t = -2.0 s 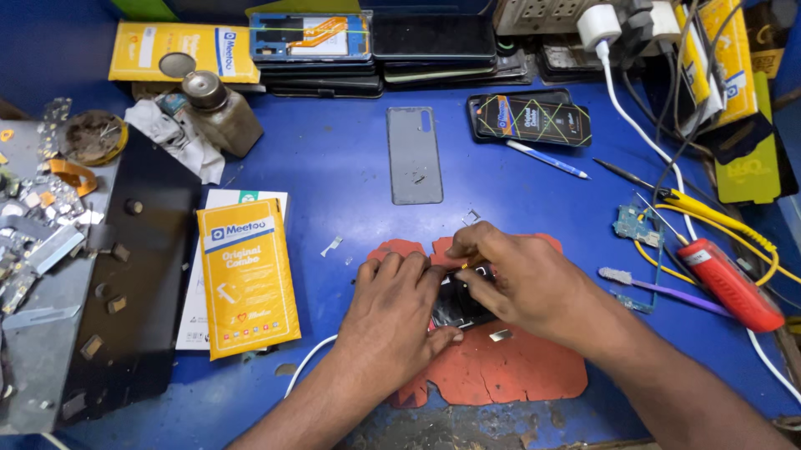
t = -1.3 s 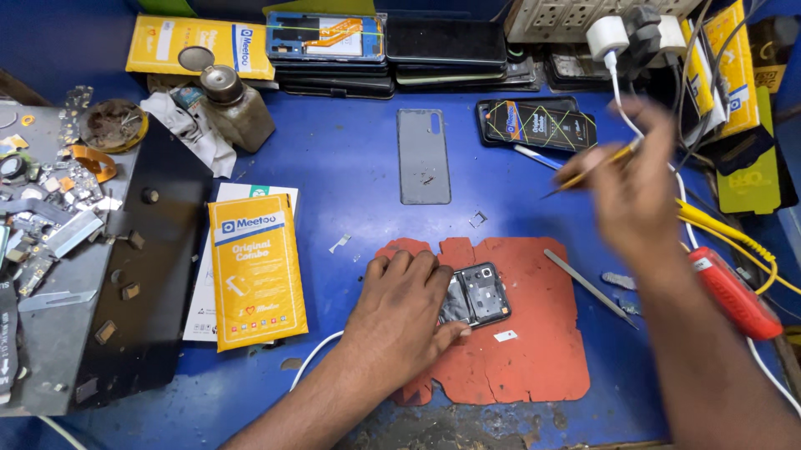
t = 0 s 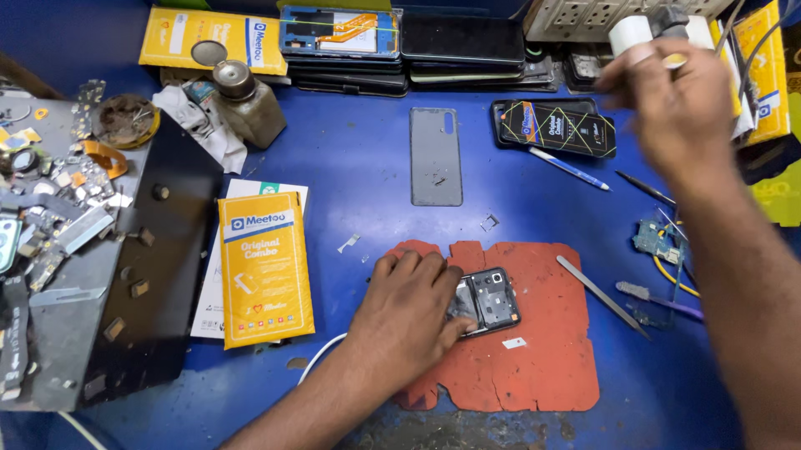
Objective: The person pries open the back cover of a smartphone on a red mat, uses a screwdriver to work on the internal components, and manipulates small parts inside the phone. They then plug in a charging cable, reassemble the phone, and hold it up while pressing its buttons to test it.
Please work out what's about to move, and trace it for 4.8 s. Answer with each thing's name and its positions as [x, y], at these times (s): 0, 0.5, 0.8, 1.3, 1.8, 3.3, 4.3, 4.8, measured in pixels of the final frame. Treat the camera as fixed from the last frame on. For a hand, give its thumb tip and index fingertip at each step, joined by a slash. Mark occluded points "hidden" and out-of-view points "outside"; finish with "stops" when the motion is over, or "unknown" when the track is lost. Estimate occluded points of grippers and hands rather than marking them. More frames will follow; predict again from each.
yellow precision screwdriver: [671, 61] [488, 131] [485, 140] [515, 247] [522, 269] [525, 322] [499, 315] [481, 322]
left hand: [467, 329]/[451, 283] [443, 272]/[433, 248] [434, 261]/[425, 238] [455, 277]/[443, 242] [457, 288]/[452, 272] [459, 340]/[455, 272] [454, 340]/[473, 303] [455, 342]/[468, 312]
right hand: [636, 58]/[615, 83] [475, 136]/[491, 118] [473, 146]/[496, 126] [510, 255]/[543, 228] [511, 279]/[550, 257] [512, 334]/[534, 313] [486, 328]/[501, 312] [484, 331]/[485, 310]

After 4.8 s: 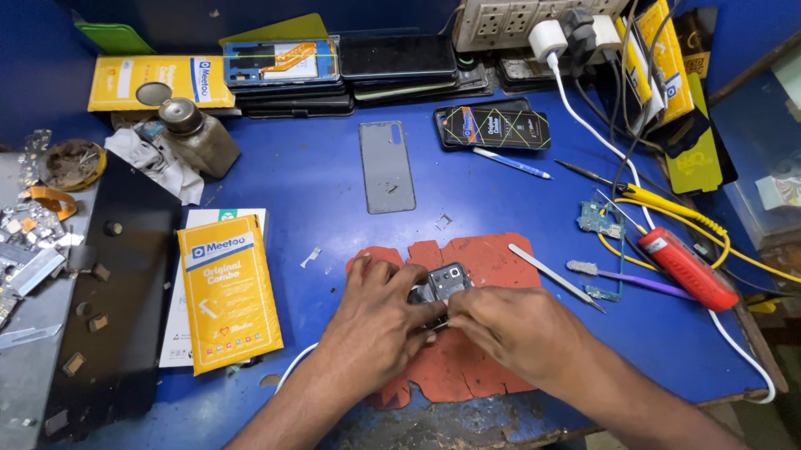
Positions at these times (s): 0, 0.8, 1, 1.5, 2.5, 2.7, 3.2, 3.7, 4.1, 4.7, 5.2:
yellow precision screwdriver: [453, 318] [453, 311] [505, 248] [445, 155] [478, 264] [478, 268] [484, 276] [482, 274] [481, 275] [488, 279] [512, 302]
left hand: [432, 341]/[441, 310] [430, 341]/[439, 300] [437, 342]/[441, 301] [440, 346]/[444, 303] [425, 291]/[417, 281] [422, 294]/[414, 287] [427, 298]/[415, 289] [426, 295]/[416, 287] [426, 294]/[412, 288] [445, 326]/[430, 283] [433, 343]/[418, 272]
right hand: [457, 326]/[455, 306] [454, 321]/[452, 297] [486, 261]/[495, 227] [435, 163]/[447, 138] [470, 277]/[491, 246] [467, 282]/[488, 254] [468, 285]/[493, 264] [471, 285]/[497, 264] [467, 288]/[492, 267] [475, 295]/[501, 262] [507, 315]/[517, 290]

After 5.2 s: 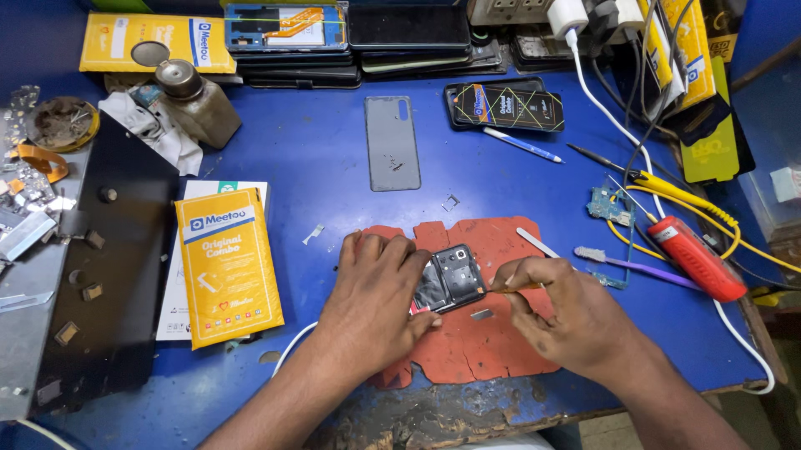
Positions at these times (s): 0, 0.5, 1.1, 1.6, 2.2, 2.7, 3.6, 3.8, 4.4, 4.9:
yellow precision screwdriver: [516, 288] [500, 294] [500, 296] [499, 296] hidden hidden [423, 130] [441, 129] [480, 219] [477, 227]
left hand: [434, 326]/[421, 254] [433, 325]/[421, 255] [434, 326]/[419, 257] [433, 326]/[421, 258] [431, 325]/[421, 258] [433, 326]/[422, 256] [441, 302]/[425, 250] [426, 269]/[413, 237] [430, 267]/[421, 234] [419, 259]/[415, 252]
right hand: [509, 301]/[522, 275] [494, 306]/[507, 280] [493, 305]/[492, 281] [491, 301]/[494, 280] [490, 302]/[494, 284] [483, 306]/[485, 280] [415, 137]/[425, 108] [430, 138]/[445, 108] [471, 227]/[495, 195] [468, 237]/[492, 208]

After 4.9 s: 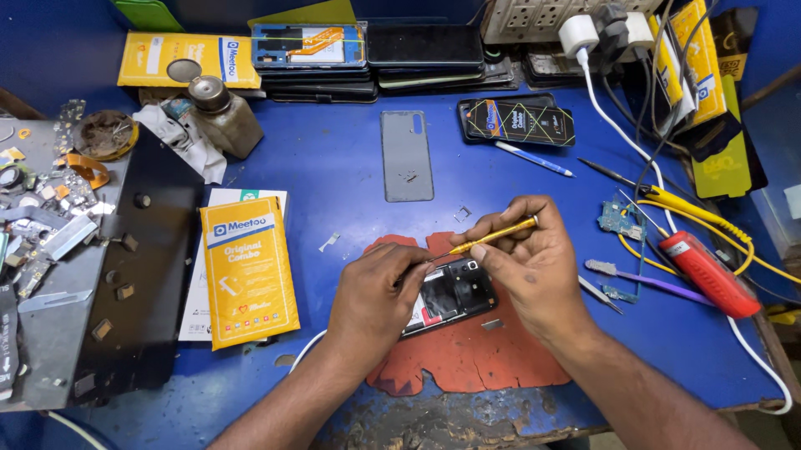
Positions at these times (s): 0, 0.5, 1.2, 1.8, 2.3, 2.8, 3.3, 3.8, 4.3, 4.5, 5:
yellow precision screwdriver: [488, 238] [491, 245] [487, 256] [520, 252] [508, 250] [508, 250] [509, 253] [505, 260] stops
left hand: [431, 267]/[427, 260] [432, 268]/[428, 259] [433, 274]/[430, 265] [429, 268]/[429, 260] [434, 302]/[439, 301] stops
right hand: [479, 247]/[503, 219] [482, 255]/[509, 228] [475, 269]/[498, 243] [506, 266]/[533, 234] [499, 256]/[516, 225] [498, 256]/[516, 226] [498, 263]/[519, 230] [493, 273]/[513, 240] [496, 276]/[513, 243] stops

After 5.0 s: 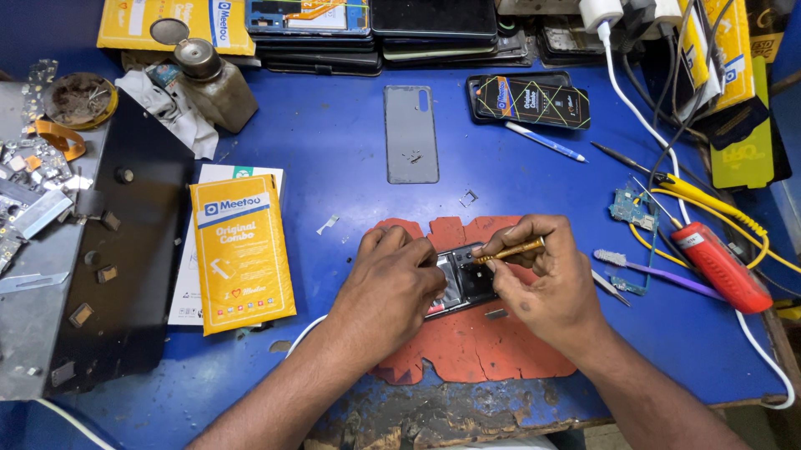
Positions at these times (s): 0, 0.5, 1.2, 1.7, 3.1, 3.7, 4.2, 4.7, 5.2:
yellow precision screwdriver: [506, 252] [476, 262] [470, 268] [475, 259] [474, 256] [508, 261] [502, 269] [502, 256] [515, 233]
left hand: [434, 290]/[440, 289] [430, 289]/[435, 290] [434, 288]/[437, 289] [430, 291]/[438, 290] [440, 285]/[423, 277] [447, 282]/[422, 270] [442, 282]/[419, 273] [457, 301]/[443, 257] [442, 299]/[433, 253]
right hand: [495, 266]/[513, 235] [475, 276]/[475, 260] [482, 277]/[473, 258] [470, 276]/[473, 252] [462, 271]/[467, 245] [492, 275]/[525, 242] [484, 281]/[518, 257] [489, 272]/[515, 237] [494, 246]/[517, 216]

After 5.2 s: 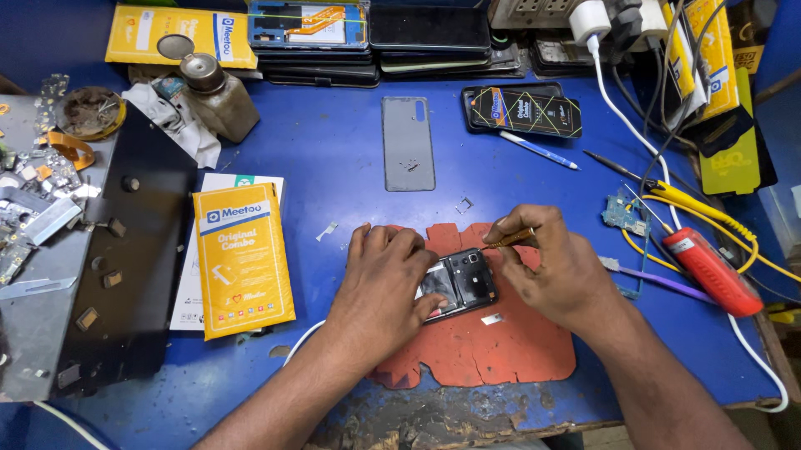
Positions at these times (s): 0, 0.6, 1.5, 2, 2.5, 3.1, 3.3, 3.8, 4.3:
yellow precision screwdriver: [511, 239] [500, 242] [488, 241] [485, 239] [483, 240] [467, 131] [454, 138] [486, 186] [495, 229]
left hand: [440, 304]/[431, 258] [441, 305]/[431, 259] [440, 304]/[432, 260] [440, 304]/[430, 260] [441, 304]/[431, 261] [438, 275]/[423, 244] [427, 266]/[417, 238] [419, 240]/[406, 213] [432, 261]/[421, 256]
right hand: [490, 252]/[512, 222] [485, 254]/[496, 226] [472, 243]/[485, 217] [473, 248]/[479, 221] [471, 245]/[480, 218] [454, 137]/[473, 108] [443, 145]/[459, 115] [473, 199]/[498, 167] [482, 243]/[510, 210]

